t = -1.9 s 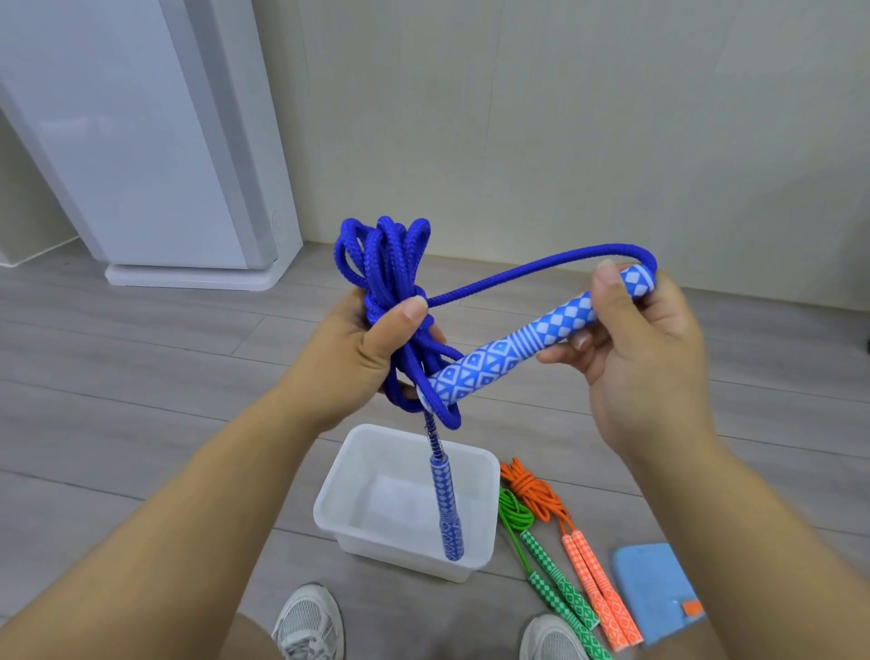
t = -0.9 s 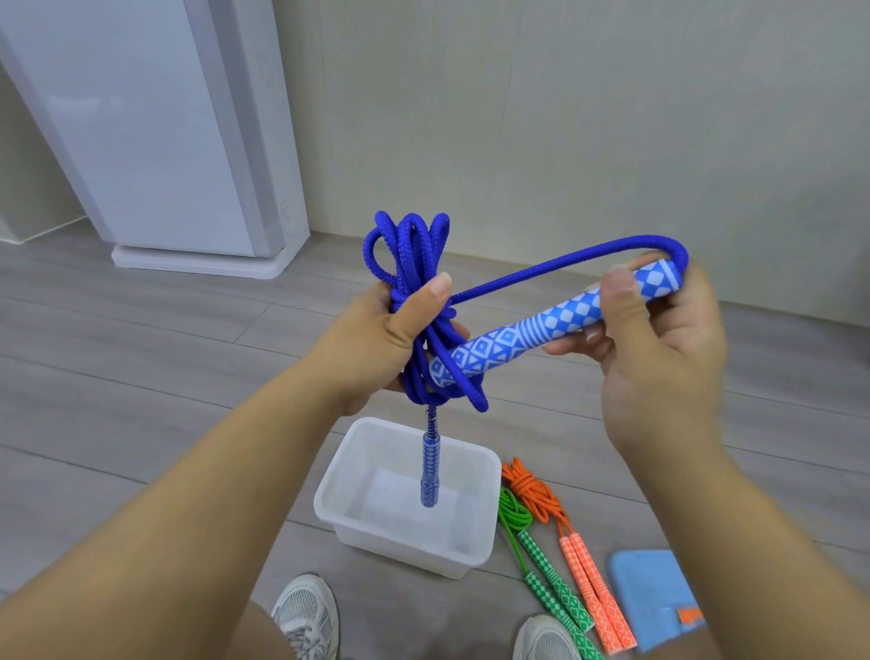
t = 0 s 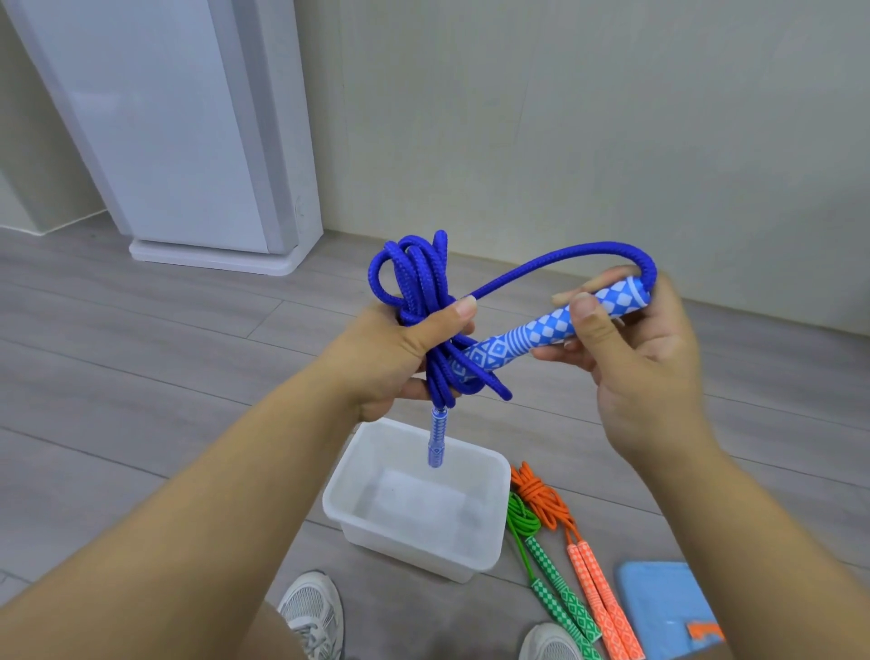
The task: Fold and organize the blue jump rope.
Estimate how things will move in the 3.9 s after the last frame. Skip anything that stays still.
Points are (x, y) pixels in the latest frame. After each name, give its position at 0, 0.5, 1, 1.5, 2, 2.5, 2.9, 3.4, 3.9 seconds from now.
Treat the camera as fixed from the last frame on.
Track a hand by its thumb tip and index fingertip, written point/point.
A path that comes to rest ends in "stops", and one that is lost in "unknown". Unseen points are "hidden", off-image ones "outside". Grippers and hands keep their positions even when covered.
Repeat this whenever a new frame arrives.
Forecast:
blue jump rope: (438, 316) (479, 306) (500, 290) (511, 278) (506, 289) (522, 343) (528, 361) (526, 364) (515, 365)
left hand: (476, 311)/(473, 327) (458, 382)/(495, 326) (470, 374)/(485, 297) (493, 356)/(493, 307) (489, 350)/(502, 319) (495, 368)/(499, 326) (506, 370)/(502, 342) (506, 365)/(508, 342) (498, 337)/(494, 330)
right hand: (570, 294)/(587, 291) (638, 272)/(637, 281) (663, 263)/(648, 276) (686, 255)/(676, 262) (637, 264)/(640, 271) (575, 287)/(575, 280) (549, 305)/(568, 302) (542, 323)/(533, 362) (528, 317)/(516, 360)

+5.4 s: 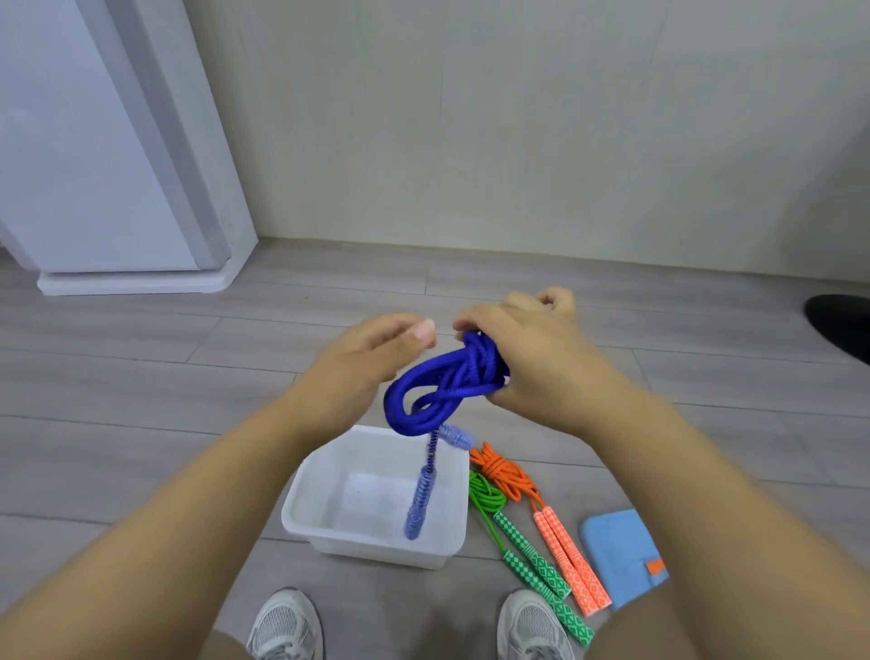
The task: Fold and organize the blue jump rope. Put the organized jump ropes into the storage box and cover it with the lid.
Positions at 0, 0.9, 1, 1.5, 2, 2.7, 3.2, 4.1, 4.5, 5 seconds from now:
blue jump rope: (449, 381) (390, 313) (382, 320) (367, 370) (407, 424) (368, 426) (361, 465) (385, 505) (405, 520) (398, 521)
left hand: (444, 332)/(448, 334) (421, 321)/(412, 283) (403, 301)/(396, 292) (398, 366)/(367, 343) (448, 483)/(427, 414) (366, 464)/(372, 397) (345, 465)/(357, 427) (360, 485)/(371, 462) (371, 480)/(392, 471) (398, 475)/(399, 471)
right hand: (472, 364)/(455, 326) (407, 431)/(425, 358) (421, 425)/(426, 379) (475, 454)/(483, 448) (472, 440)/(454, 423) (410, 432)/(382, 384) (385, 469)/(376, 440) (432, 482)/(425, 468) (446, 471)/(441, 456) (458, 458)/(461, 463)

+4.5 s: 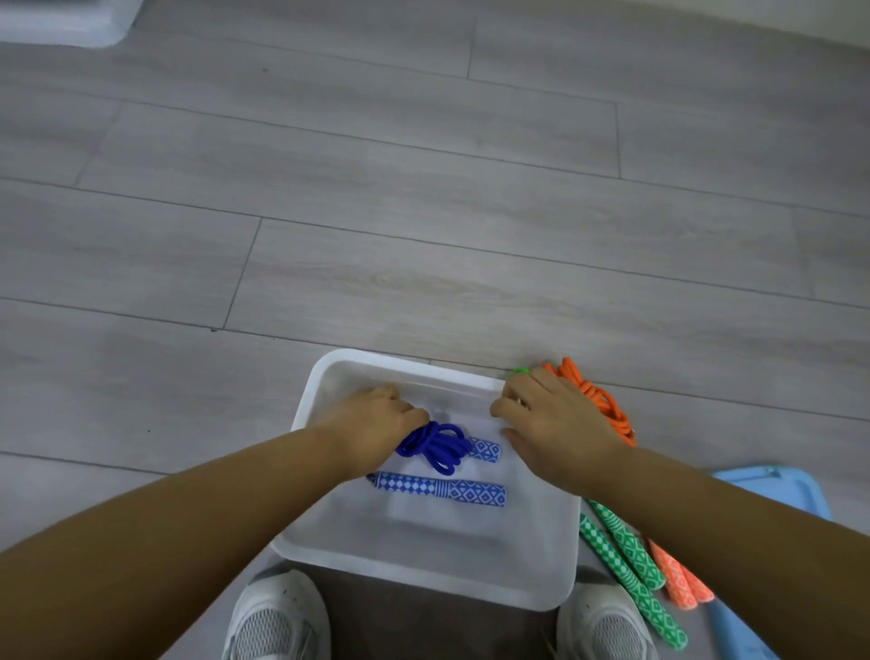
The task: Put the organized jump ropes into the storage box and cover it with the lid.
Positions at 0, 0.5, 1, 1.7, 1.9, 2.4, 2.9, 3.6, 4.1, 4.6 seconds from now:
blue jump rope: (432, 452) (426, 469) (408, 471) stops
orange jump rope: (601, 406) (601, 406) (601, 406) (607, 423) (614, 393) (599, 313) (568, 324) (490, 397) (402, 419) (409, 418)
left hand: (388, 431)/(420, 412) (436, 453)/(436, 435) (595, 384)/(586, 373) (586, 413)/(585, 384) (597, 393)/(591, 358) (617, 339)/(583, 303) (585, 345)/(608, 331) (431, 440)/(468, 418) (308, 435)/(312, 391) (308, 432)/(303, 386)
right hand: (511, 435)/(506, 414) (547, 442)/(546, 441) (659, 477)/(669, 460) (636, 462)/(639, 459) (653, 439)/(665, 449) (662, 415)/(663, 400) (621, 317)/(626, 335) (458, 429)/(467, 386) (446, 464)/(427, 409) (439, 458)/(421, 404)

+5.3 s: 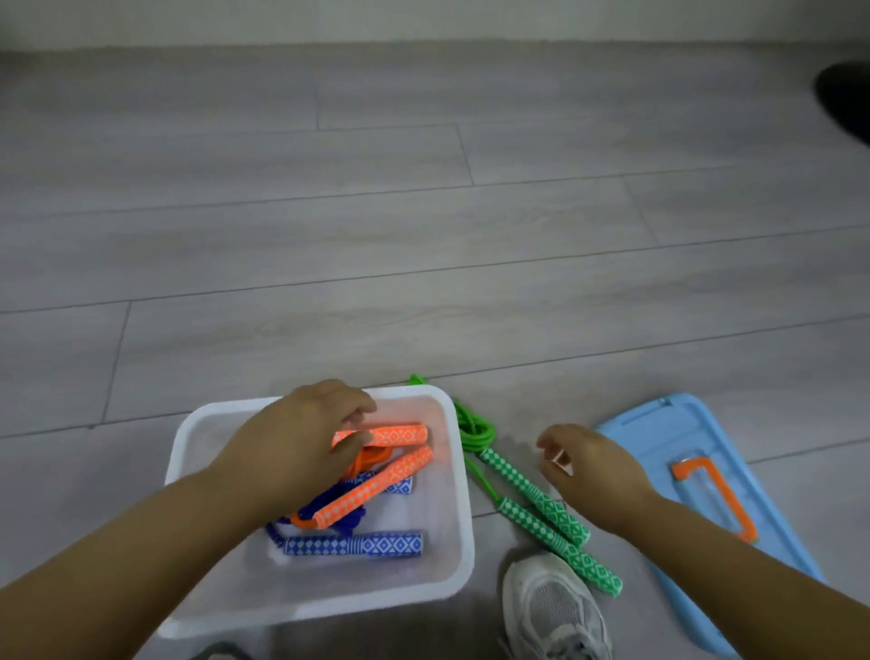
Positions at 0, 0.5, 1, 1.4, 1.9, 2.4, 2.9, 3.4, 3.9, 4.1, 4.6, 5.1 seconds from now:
green jump rope: (483, 452) (480, 435) (478, 376) (484, 315) (400, 328) (280, 443) (291, 543) (308, 549) (335, 559) stops
blue lid with orange handle: (700, 504) (700, 504) (700, 504) (700, 504) (700, 504) (700, 504) (700, 504) (700, 504) (700, 504) (700, 504) (714, 509) (689, 463)
left hand: (366, 430)/(374, 409) (474, 393)/(465, 387) (466, 394)/(464, 365) (500, 306)/(471, 289) (391, 310)/(386, 310) (189, 501)/(195, 462) (176, 504)/(177, 461) (171, 487)/(177, 447) (445, 465)/(450, 452) (591, 465)/(588, 452) (636, 463)/(616, 401) (612, 402)/(592, 388)
right hand: (537, 459)/(536, 445) (528, 505)/(517, 456) (525, 418)/(525, 412) (515, 335)/(513, 332) (399, 349)/(402, 300) (277, 505)/(287, 425) (309, 532)/(289, 493) (324, 560)/(309, 498) (616, 504)/(610, 469) (709, 537)/(713, 524) (743, 598)/(814, 597) (732, 544)/(785, 532)

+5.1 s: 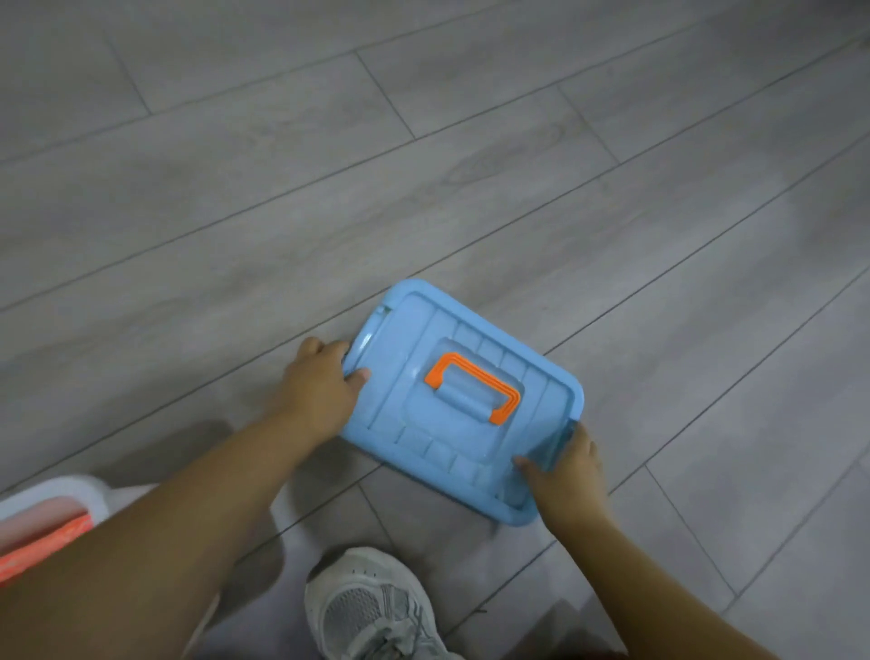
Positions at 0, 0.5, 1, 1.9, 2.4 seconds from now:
blue lid with orange handle: (459, 401) (130, 388) outside outside outside
white plastic storage box: (68, 531) (68, 531) (68, 531) (197, 458) (257, 424)
left hand: (365, 368)/(348, 354) outside outside outside outside
right hand: (517, 461)/(565, 425) (316, 388)/(352, 310) (6, 628)/(14, 563) (104, 526)/(80, 474) (80, 382)/(88, 350)

